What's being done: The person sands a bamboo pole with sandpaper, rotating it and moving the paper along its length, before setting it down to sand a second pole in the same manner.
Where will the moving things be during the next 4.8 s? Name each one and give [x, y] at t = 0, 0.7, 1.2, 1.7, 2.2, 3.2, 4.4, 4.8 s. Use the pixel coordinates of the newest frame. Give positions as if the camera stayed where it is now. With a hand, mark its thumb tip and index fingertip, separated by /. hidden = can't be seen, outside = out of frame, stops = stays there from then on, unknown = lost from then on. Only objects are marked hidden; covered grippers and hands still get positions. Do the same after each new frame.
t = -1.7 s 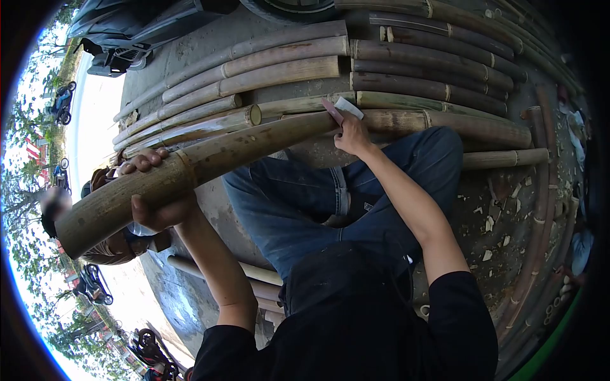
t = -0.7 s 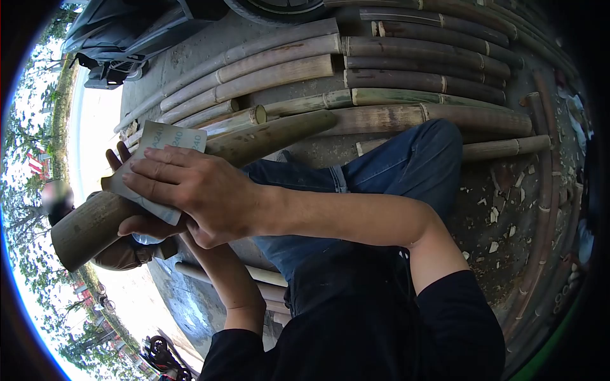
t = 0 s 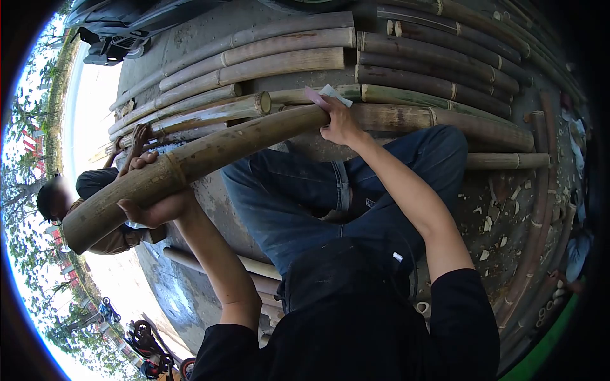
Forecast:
short greenish bamboo pole: [198, 158] [188, 155] [196, 153] [202, 148] [205, 141] [206, 154] [208, 162] [211, 164]
folded maroon sandpaper: [327, 97] [231, 124] [241, 128] [340, 97] [337, 101] [233, 116] [342, 96] [262, 113]
left hand: [119, 208]/[122, 164] [109, 180]/[130, 149] [110, 200]/[128, 160] [109, 194]/[127, 155] [120, 175]/[130, 145] [115, 184]/[134, 150] [118, 224]/[98, 187] [118, 222]/[101, 190]
right hand: [323, 126]/[316, 97] [244, 176]/[212, 128] [260, 165]/[220, 134] [329, 119]/[330, 93] [323, 122]/[324, 92] [236, 159]/[211, 125] [336, 122]/[334, 98] [268, 150]/[255, 118]

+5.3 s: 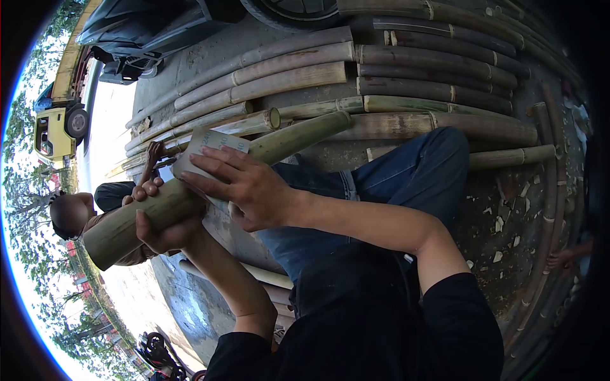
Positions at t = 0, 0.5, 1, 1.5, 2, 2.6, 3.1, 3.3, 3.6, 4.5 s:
short greenish bamboo pole: [191, 193] [217, 166] [213, 158] [210, 164] [213, 163] [208, 171] [214, 165] stops
folded maroon sandpaper: [210, 157] [326, 110] [320, 110] [259, 126] [346, 106] [233, 148] [344, 110] [368, 102] [382, 127] [382, 127]
left hand: [139, 221]/[129, 195] [131, 196]/[133, 181] [125, 181]/[133, 163] [129, 187]/[137, 173] stops
right hand: [234, 203]/[186, 173] [331, 144]/[320, 108] [317, 148]/[310, 107] [274, 170]/[244, 130] [346, 138]/[341, 104] [256, 183]/[216, 154] [350, 131]/[340, 105] [368, 113]/[370, 99] [406, 104]/[426, 80] unknown

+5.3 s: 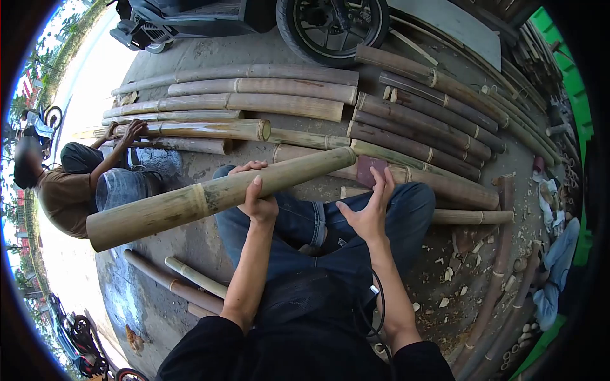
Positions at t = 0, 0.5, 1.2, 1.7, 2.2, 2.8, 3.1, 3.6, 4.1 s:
short greenish bamboo pole: [231, 190] [293, 179] [289, 186] [244, 186] [204, 176] [205, 176] [199, 178] [196, 176] [194, 170]
folded maroon sandpaper: [371, 171] [371, 171] [371, 171] [371, 169] [370, 167] [309, 151] [300, 152] [249, 165] [232, 167]
left hand: [259, 179]/[245, 163] [194, 183]/[218, 154] [234, 182]/[264, 164] [180, 195]/[200, 172] [203, 181]/[203, 153] [201, 185]/[205, 158] [195, 185]/[201, 159] [193, 184]/[200, 155] [177, 189]/[195, 154]
right hand: [345, 200]/[376, 168] [451, 181]/[447, 156] [419, 193]/[409, 184] [394, 161]/[382, 153] [370, 174]/[389, 153] [300, 157]/[304, 148] [290, 158]/[292, 151] [243, 180]/[240, 162] [226, 189]/[222, 153]

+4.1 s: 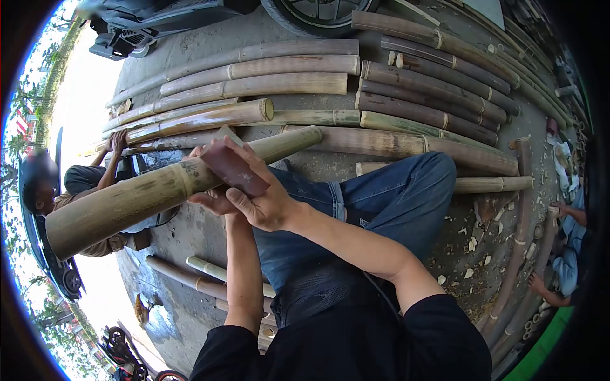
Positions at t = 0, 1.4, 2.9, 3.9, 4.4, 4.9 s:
short greenish bamboo pole: [194, 175] [195, 181] [213, 160] [202, 158] [203, 156] [207, 162]
folded maroon sandpaper: [234, 166] [312, 128] [363, 133] [331, 118] [335, 118] [358, 134]
left hand: [179, 200]/[193, 157] [194, 174]/[179, 168] [237, 141]/[215, 129] [225, 143]/[211, 134] [231, 141]/[215, 132] [218, 148]/[180, 146]
right hand: [230, 194]/[219, 154] [309, 135]/[311, 127] [353, 142]/[355, 138] [326, 119]/[325, 118] [329, 122]/[329, 117] [374, 126]/[363, 122]

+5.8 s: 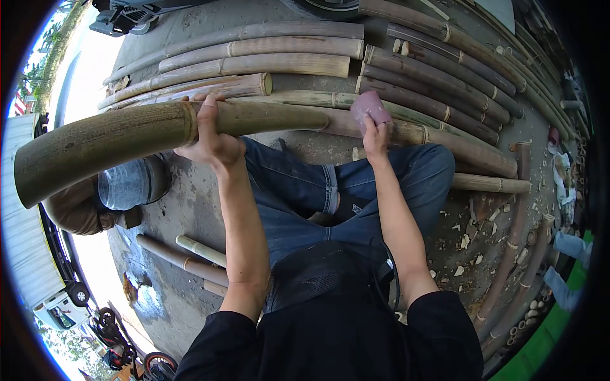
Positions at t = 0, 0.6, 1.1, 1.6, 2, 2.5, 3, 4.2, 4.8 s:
short greenish bamboo pole: [191, 124] [193, 129] [191, 140] [195, 137] [187, 135] [185, 135] [186, 135] [198, 113] [200, 134]
folded maroon sandpaper: [370, 110] [331, 108] [375, 109] [364, 108] [328, 109] [327, 120] [327, 125] [347, 109] [345, 107]
left hand: [209, 101]/[190, 93] [189, 121]/[174, 111] [201, 125]/[175, 110] [202, 125]/[181, 113] [193, 123]/[178, 113] [192, 124]/[181, 113] [195, 122]/[187, 109] [189, 104]/[171, 80] [163, 133]/[163, 117]
right hand: [366, 114]/[366, 109] [323, 113]/[327, 104] [369, 110]/[366, 107] [355, 113]/[355, 111] [320, 117]/[320, 109] [322, 116]/[319, 111] [324, 126]/[320, 117] [322, 122]/[335, 96] [330, 130]/[334, 99]

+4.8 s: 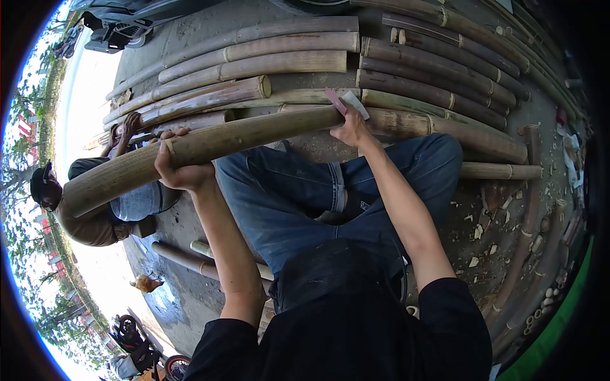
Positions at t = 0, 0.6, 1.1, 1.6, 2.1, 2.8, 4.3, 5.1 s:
short greenish bamboo pole: [198, 146] [195, 138] [193, 132] [191, 136] [196, 147] [200, 155] [201, 161] [290, 166]
folded maroon sandpaper: [345, 103] [346, 102] [352, 109] [338, 112] [339, 116] [364, 123] [379, 141] [455, 231]
left hand: [162, 148]/[161, 133] [163, 140]/[157, 121] [166, 135]/[159, 108] [173, 132]/[154, 111] [156, 132]/[129, 137] [157, 155]/[128, 140] [245, 144]/[225, 123] [230, 194]/[238, 157]
right hand: [331, 128]/[333, 96] [344, 118]/[331, 92] [349, 124]/[338, 101] [324, 140]/[327, 114] [323, 137]/[330, 110] [368, 131]/[366, 115] [382, 146]/[384, 107] [454, 181]/[473, 154]

